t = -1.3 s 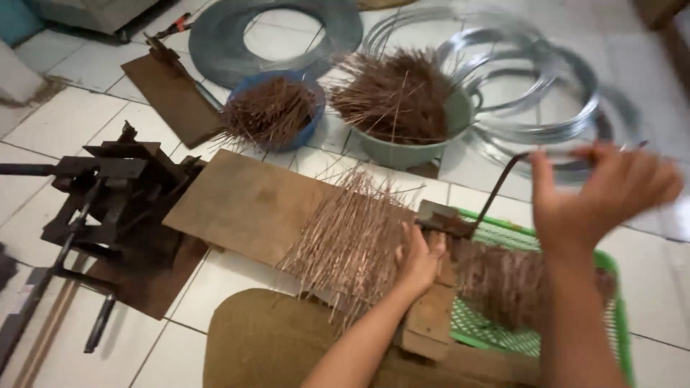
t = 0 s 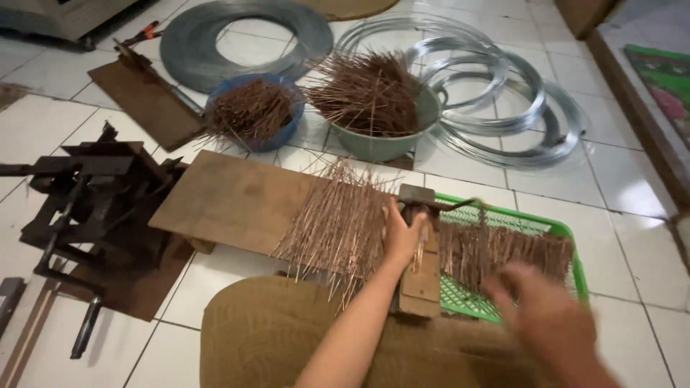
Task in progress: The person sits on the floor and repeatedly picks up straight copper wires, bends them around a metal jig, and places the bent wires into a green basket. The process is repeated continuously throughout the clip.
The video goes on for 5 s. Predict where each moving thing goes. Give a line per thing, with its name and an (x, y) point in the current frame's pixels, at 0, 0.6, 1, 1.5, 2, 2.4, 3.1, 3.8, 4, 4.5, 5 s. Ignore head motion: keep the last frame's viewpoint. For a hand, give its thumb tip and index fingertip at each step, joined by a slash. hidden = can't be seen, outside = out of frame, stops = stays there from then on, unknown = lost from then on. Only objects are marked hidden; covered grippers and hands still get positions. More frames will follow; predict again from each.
bent metal jig lever: (472, 202) (438, 159) (438, 169) stops
small bunch of copper wires: (419, 248) (422, 235) (433, 233) (439, 234) (429, 205) (479, 226) hidden hidden hidden hidden hidden
small bunch of copper wires: hidden hidden hidden hidden hidden hidden hidden hidden hidden (303, 207) (313, 193)
left hand: (423, 213)/(390, 198) (429, 211)/(387, 194) (443, 213)/(402, 184) (450, 223)/(433, 204) (437, 215)/(407, 192) (436, 215)/(403, 192) (340, 233)/(324, 220) (325, 227)/(316, 226) (321, 217)/(315, 218) (316, 215)/(310, 219) (325, 184)/(316, 199)
right hand: (485, 284)/(502, 279) (444, 165)/(445, 151) (455, 193)/(455, 196) (439, 265)/(436, 270) (438, 225)/(435, 224) (472, 246)/(472, 247) (442, 255)/(451, 268) (438, 255)/(443, 259) (436, 255)/(441, 259) (435, 255)/(440, 256) (439, 253)/(443, 250)

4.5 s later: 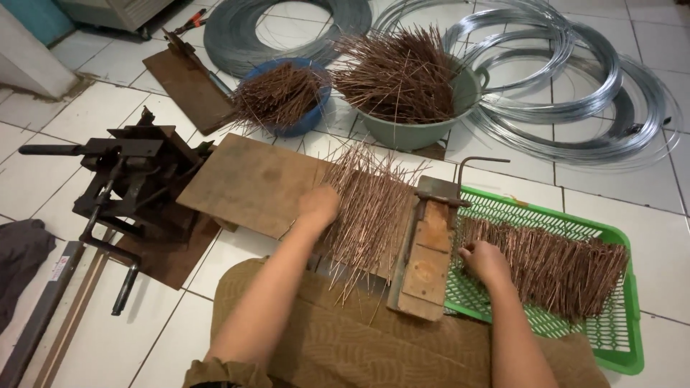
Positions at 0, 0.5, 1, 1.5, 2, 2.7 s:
small bunch of copper wires: (321, 194) (322, 181) (411, 144) (408, 163) (427, 189) (407, 195)
left hand: (333, 202)/(328, 206) (332, 172)/(326, 187) (430, 169)/(433, 166) (423, 184)/(428, 178) (438, 183)/(444, 178) (415, 195)/(422, 186)
right hand: (457, 252)/(464, 253) (461, 249)/(468, 247) (481, 230)/(479, 225) (442, 241)/(432, 223) (435, 233)/(432, 222) (453, 244)/(443, 236)

